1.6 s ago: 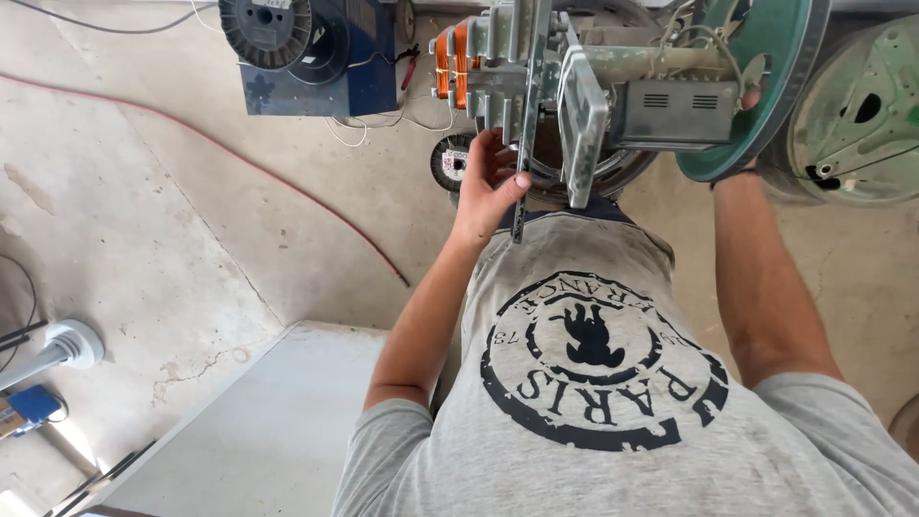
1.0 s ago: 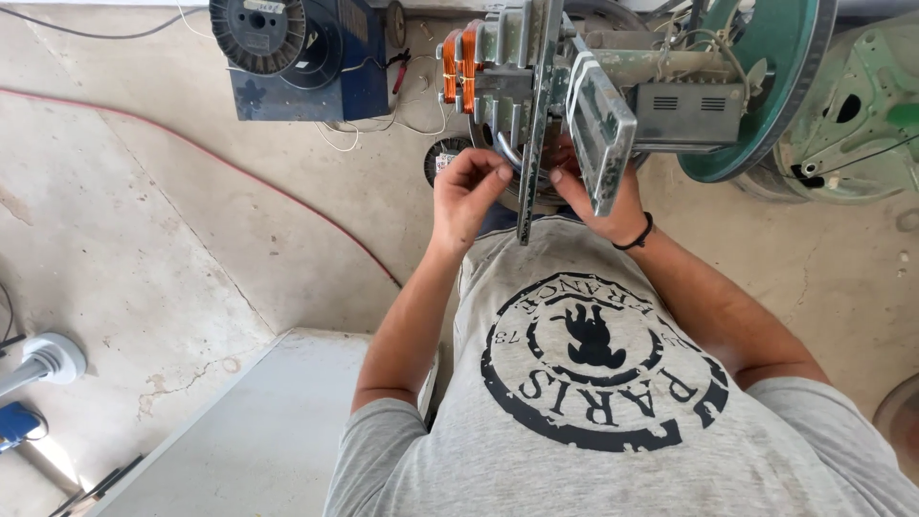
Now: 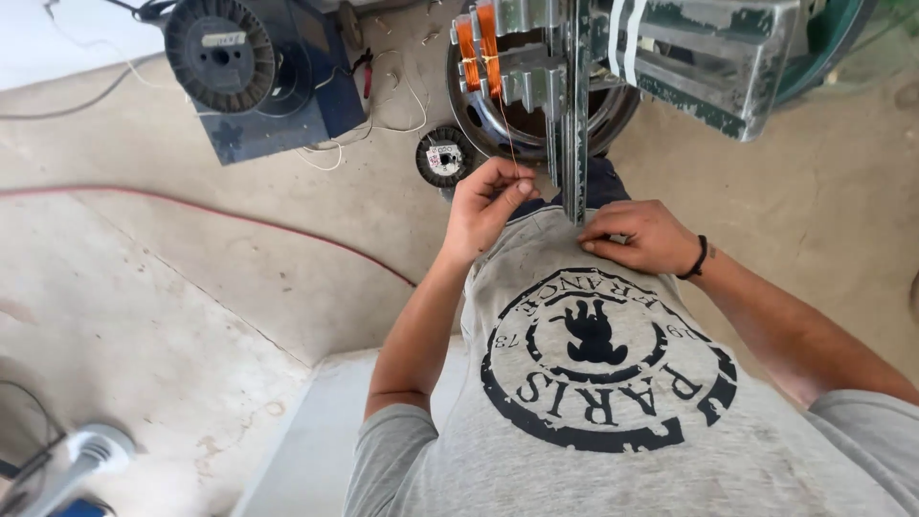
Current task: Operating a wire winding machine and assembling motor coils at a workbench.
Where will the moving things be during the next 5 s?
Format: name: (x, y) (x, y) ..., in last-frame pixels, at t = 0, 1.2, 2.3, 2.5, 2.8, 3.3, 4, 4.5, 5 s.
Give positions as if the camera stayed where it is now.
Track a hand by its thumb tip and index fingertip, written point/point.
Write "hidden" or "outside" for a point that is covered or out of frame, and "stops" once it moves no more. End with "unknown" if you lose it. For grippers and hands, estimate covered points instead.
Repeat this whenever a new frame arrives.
copper wire coils: (480, 50) (506, 64) (479, 34) (486, 22) (484, 26) (477, 11) (471, 16) (471, 2) (476, 2)
left hand: (531, 185)/(533, 176) (551, 233)/(553, 223) (472, 130)/(496, 140) (483, 99)/(504, 105) (479, 91)/(490, 101) (475, 58)/(487, 56) (480, 53)/(488, 16) (480, 54)/(498, 25) (480, 55)/(500, 48)
right hand: (582, 238)/(582, 240) (583, 295)/(579, 287) (501, 187)/(501, 174) (508, 188)/(491, 129) (485, 168)/(479, 143) (482, 99)/(489, 81) (486, 103)/(503, 65) (478, 98)/(498, 90) (474, 108)/(499, 94)

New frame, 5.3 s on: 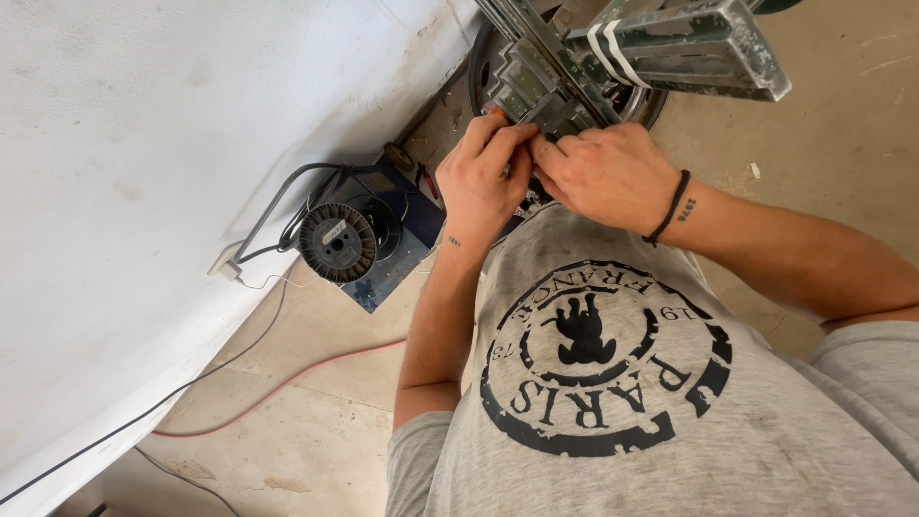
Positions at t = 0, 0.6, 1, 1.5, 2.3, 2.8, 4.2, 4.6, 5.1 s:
copper wire coils: (495, 112) (495, 112) (493, 113) (506, 126) (507, 138) (510, 139) (490, 144) (486, 149) (478, 151)
rotating metal winding arm with stepped coil form: (561, 65) (561, 65) (561, 65) (561, 65) (571, 80) (577, 79) (574, 79) (577, 84) (567, 85)
left hand: (519, 137)/(533, 128) (519, 135)/(529, 129) (517, 135)/(527, 129) (526, 137)/(531, 116) (503, 173)/(498, 156) (522, 179)/(525, 158) (507, 245)/(515, 243) (517, 267)/(520, 266) (488, 178)/(485, 173)
right hand: (538, 179)/(548, 154) (535, 171)/(540, 146) (544, 172)/(533, 140) (625, 157)/(614, 142) (634, 82)/(637, 107) (631, 93)/(630, 109) (637, 136)/(603, 133) (635, 135)/(603, 136) (634, 143)/(603, 138)

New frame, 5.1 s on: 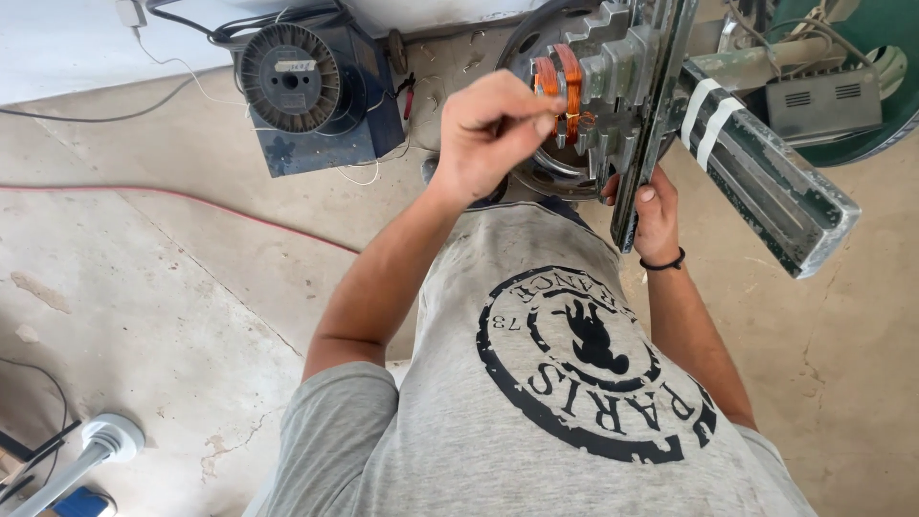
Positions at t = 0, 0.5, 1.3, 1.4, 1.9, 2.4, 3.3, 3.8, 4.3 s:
left hand: (550, 123)/(553, 116) (534, 91)/(549, 97) (486, 91)/(499, 92) (481, 97)/(499, 89) (509, 109)/(522, 110) (482, 44)/(506, 55) (516, 146)/(513, 157) (528, 80)/(530, 83) (470, 72)/(457, 85)

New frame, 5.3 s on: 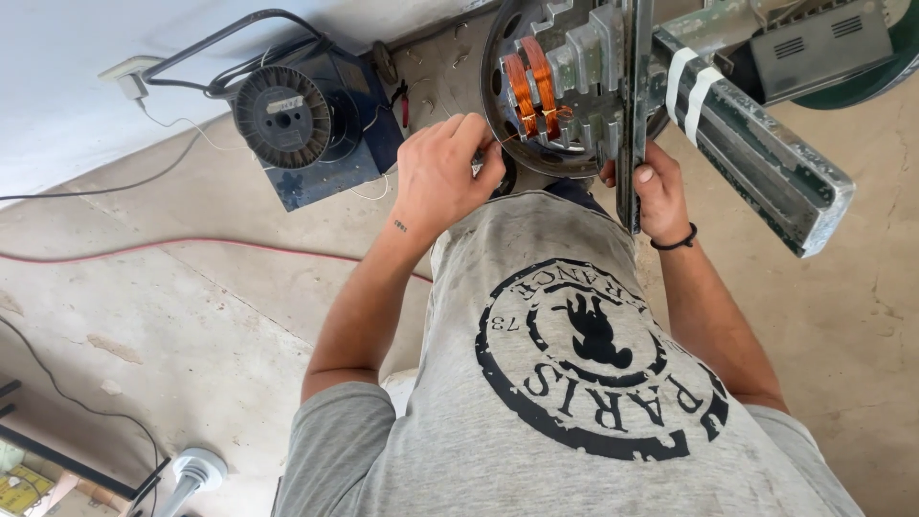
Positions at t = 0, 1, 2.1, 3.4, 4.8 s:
rotating metal winding arm with stepped coil form: (633, 78) (629, 81) (629, 85) (622, 86) (614, 95)
left hand: (497, 148)/(484, 150) (490, 153)/(518, 119) (513, 128)/(508, 130) (517, 140)/(511, 121) (510, 156)/(529, 133)

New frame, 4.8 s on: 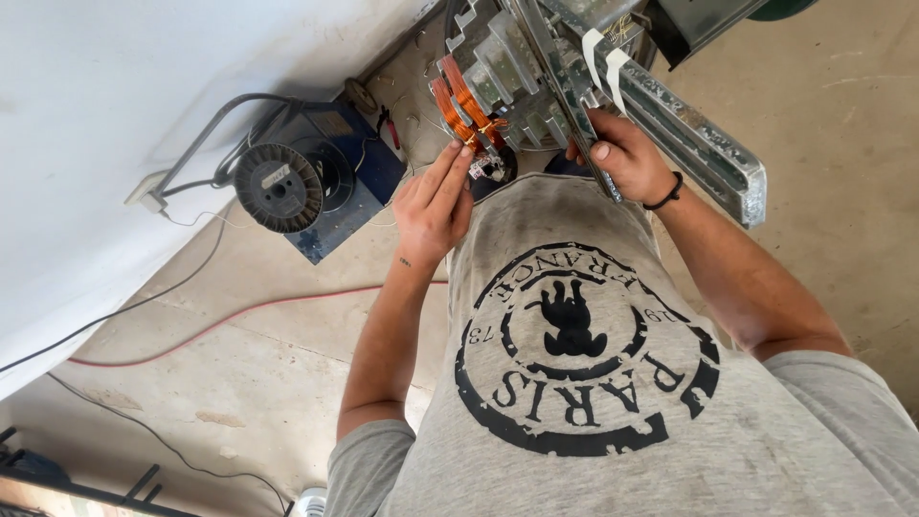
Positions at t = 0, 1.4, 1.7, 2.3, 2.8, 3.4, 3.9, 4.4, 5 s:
rotating metal winding arm with stepped coil form: (557, 75) (505, 54) (503, 60) (522, 27) (530, 20) (527, 11) (546, 12) (533, 34) (533, 39)
metal wrench: hidden hidden (686, 88) (650, 102) (685, 82) (645, 107) (628, 88) (616, 85) (670, 91)
left hand: (464, 177)/(472, 151) (601, 163)/(592, 136) (605, 158)/(594, 138) (584, 104)/(547, 119) (593, 103)/(553, 113) (588, 99)/(549, 100) (633, 143)/(624, 132) (671, 166)/(625, 151) (630, 174)/(621, 161)
right hand: (594, 145)/(565, 133) (662, 16)/(652, 51) (683, 81)/(670, 97) (671, 105)/(652, 131) (712, 111)/(696, 77) (658, 134)/(631, 108) (624, 102)/(624, 129) (610, 96)/(620, 117) (657, 61)/(636, 80)

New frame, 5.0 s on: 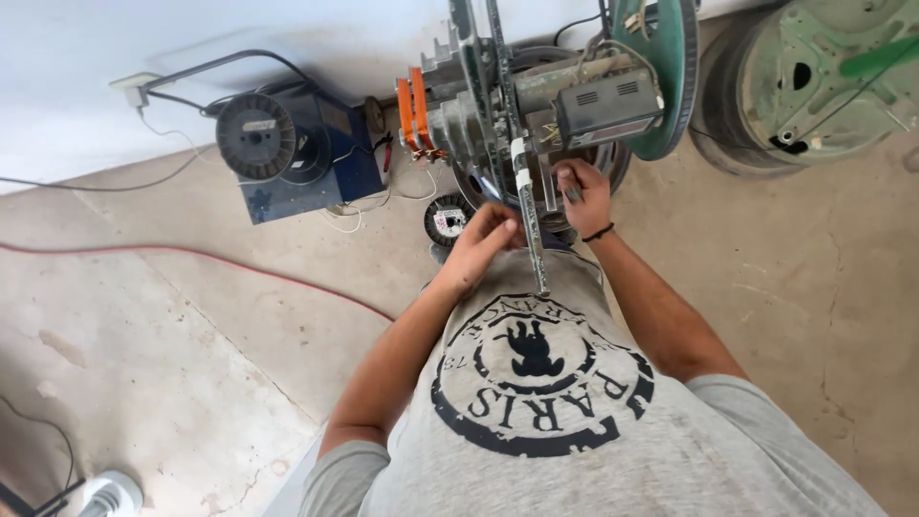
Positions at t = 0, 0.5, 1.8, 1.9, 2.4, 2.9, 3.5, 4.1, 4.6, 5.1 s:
copper wire coils: (415, 112) (415, 112) (415, 112) (415, 112) (415, 112) (415, 112) (428, 114) (427, 117) (372, 133) (382, 265)
rotating metal winding arm with stepped coil form: (491, 103) (497, 96) (502, 84) (502, 83) (511, 91) (491, 101) (485, 108) stops
metal wrench: (572, 187) (589, 140) (564, 153) (564, 148) (557, 188) (551, 217) (567, 232) (647, 283) (629, 260) (570, 222)
left hand: (516, 223)/(518, 217) (524, 180)/(513, 182) (523, 166)/(500, 168) (522, 168)/(500, 169) (518, 175)/(499, 173) (514, 190)/(496, 183) (399, 143)/(428, 142) (419, 120)/(442, 117) (361, 130)/(354, 129) (400, 276)/(385, 264)
right hand: (567, 160)/(553, 170) (532, 125)/(537, 111) (529, 137)/(532, 111) (530, 131)/(532, 110) (548, 191)/(547, 187) (530, 221)/(531, 217) (561, 237)/(562, 238) (646, 295)/(651, 310) (618, 272)/(615, 283) (569, 236)/(583, 233)

